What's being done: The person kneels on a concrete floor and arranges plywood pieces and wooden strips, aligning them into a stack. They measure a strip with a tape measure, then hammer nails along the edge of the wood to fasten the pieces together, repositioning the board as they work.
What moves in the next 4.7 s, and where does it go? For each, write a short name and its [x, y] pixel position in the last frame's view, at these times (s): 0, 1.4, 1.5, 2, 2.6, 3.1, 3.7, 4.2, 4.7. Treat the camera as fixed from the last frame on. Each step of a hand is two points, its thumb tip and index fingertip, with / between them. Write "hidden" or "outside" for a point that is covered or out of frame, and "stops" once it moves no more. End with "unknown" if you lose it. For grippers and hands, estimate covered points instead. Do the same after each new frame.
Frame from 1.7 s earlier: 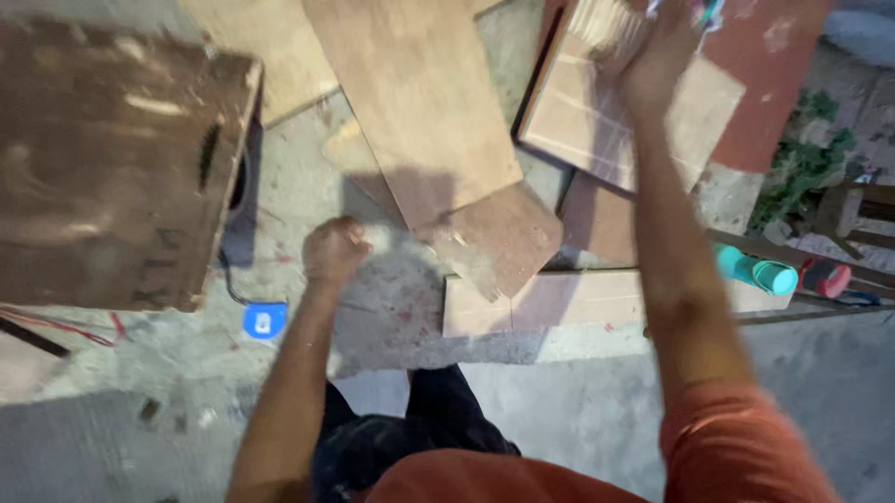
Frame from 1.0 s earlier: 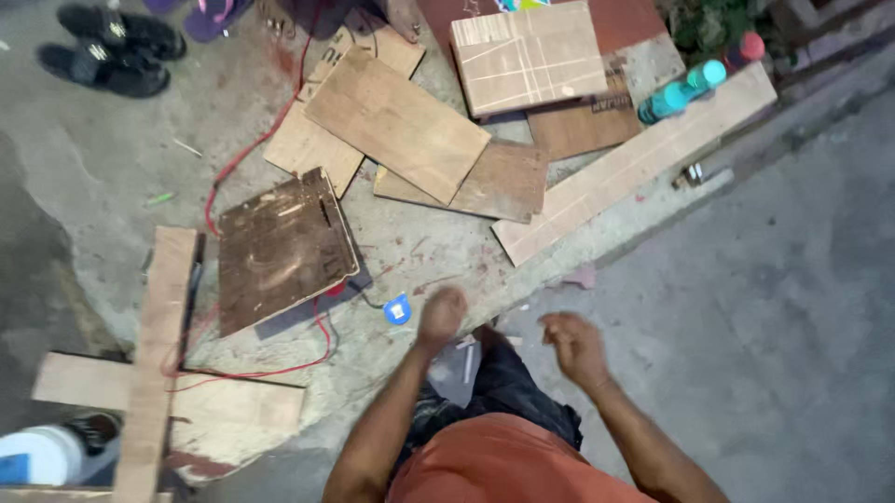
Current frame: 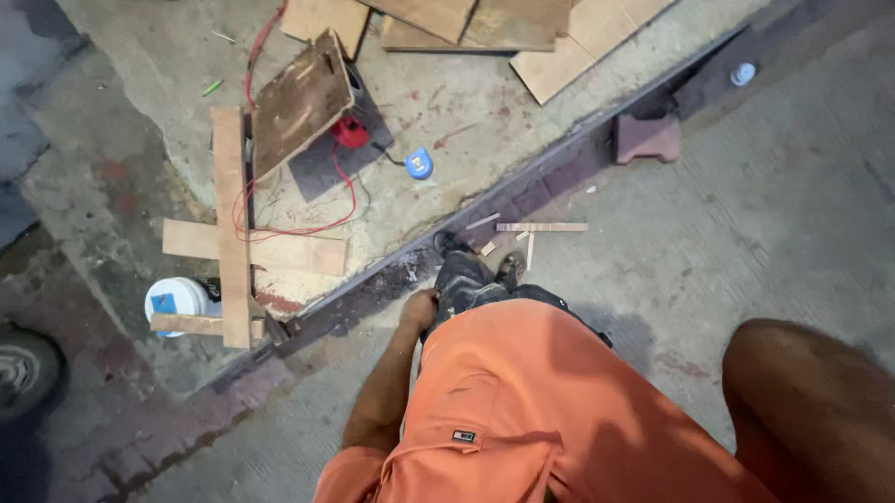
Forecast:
rectangular plywood board: [428, 13] hidden hidden hidden hidden [394, 27] outside [513, 192] [603, 326]
left hand: [442, 298]/[443, 294] [394, 313]/[395, 307] [396, 319]/[398, 311] [423, 313]/[426, 306] [446, 138]/[447, 145] [378, 6]/[376, 17] outside [472, 186]/[477, 181] [429, 192]/[422, 165]

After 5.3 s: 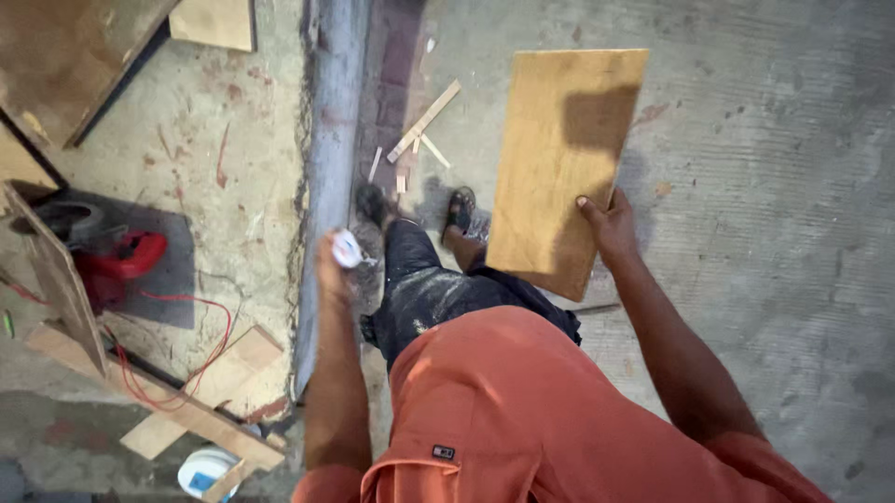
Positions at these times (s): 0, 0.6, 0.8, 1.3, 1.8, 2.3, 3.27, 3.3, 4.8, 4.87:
rectangular plywood board: [564, 168] [590, 174] [588, 150] [580, 49] [538, 85] [505, 164] [482, 165] [480, 165] [480, 175] [480, 174]
blue tape measure: [345, 250] [378, 324] [435, 322] [578, 317] [766, 277] [624, 252] [510, 195] [506, 195] [553, 232] [553, 232]
striped wooden strip: [424, 120] [424, 120] [424, 120] [424, 120] [424, 120] [424, 120] [424, 120] [424, 120] [501, 194] [502, 193]
left hand: [323, 228]/[339, 223] [382, 299]/[388, 293] [425, 317]/[428, 319] [586, 304]/[589, 296] [763, 252]/[770, 243] [622, 244]/[619, 236] [515, 181]/[511, 179] [513, 181]/[509, 179] [501, 181]/[493, 194] [502, 182]/[493, 194]
right hand: [581, 201]/[590, 189] [619, 194]/[632, 183] [618, 161]/[643, 136] [611, 38]/[617, 20] [561, 61]/[556, 40] [516, 149]/[510, 137] [492, 142]/[483, 131] [490, 144]/[481, 134] [529, 183]/[513, 179] [528, 182]/[514, 178]

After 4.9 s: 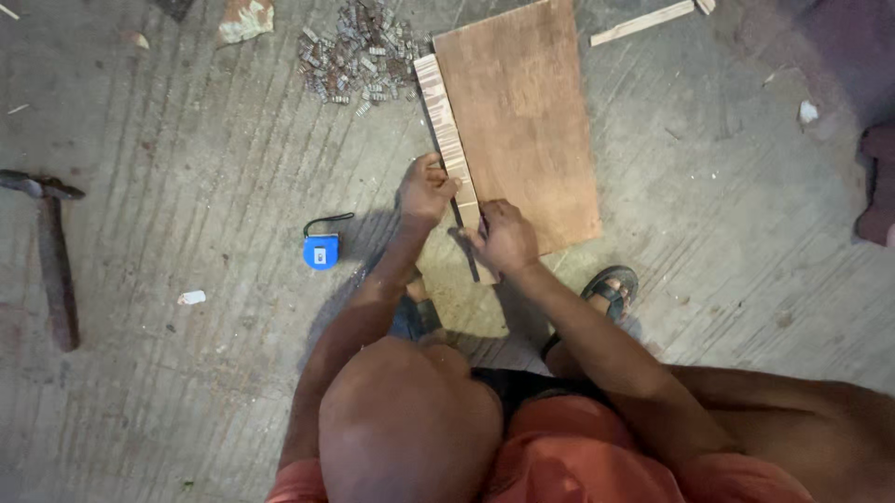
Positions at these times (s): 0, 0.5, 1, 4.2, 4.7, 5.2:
rectangular plywood board: [519, 126] [516, 139] [517, 132] [533, 169] stops
striped wooden strip: [452, 161] [457, 165] [453, 159] [474, 183] [468, 176] [468, 176]
left hand: [469, 170]/[444, 141] [466, 169]/[447, 144] [463, 174]/[448, 153] [484, 294]/[498, 250] [436, 267]/[435, 226] [358, 241]/[326, 209]
right hand: [455, 226]/[473, 199] [523, 146]/[540, 95] [466, 106]/[472, 50] unknown

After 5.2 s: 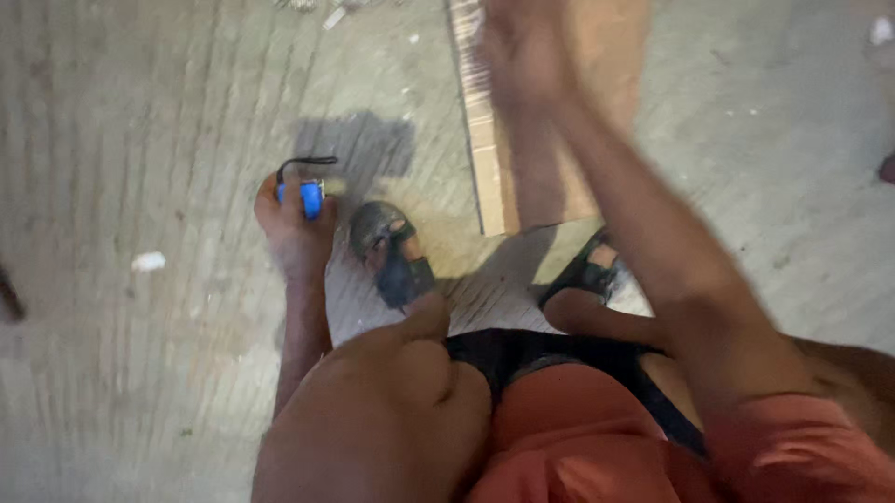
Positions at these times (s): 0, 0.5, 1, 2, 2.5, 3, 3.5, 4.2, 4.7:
rectangular plywood board: [576, 91] [576, 91] [576, 91] [576, 91] [576, 91] [576, 91] [576, 91] [576, 91] [547, 71]
blue tape measure: [302, 198] [404, 190] [363, 166] [326, 145] [326, 143] [326, 142] [326, 139] [372, 148] [290, 180]
striped wooden strip: [477, 105] [477, 105] [477, 105] [477, 105] [477, 105] [477, 105] [477, 105] [477, 105] [455, 87]
left hand: [337, 184]/[294, 146] [426, 199]/[417, 159] [393, 165]/[377, 150] [346, 139]/[330, 122] [346, 134]/[331, 119] [345, 130]/[333, 116] [347, 132]/[332, 120] [396, 154]/[356, 103] [288, 120]/[257, 98]

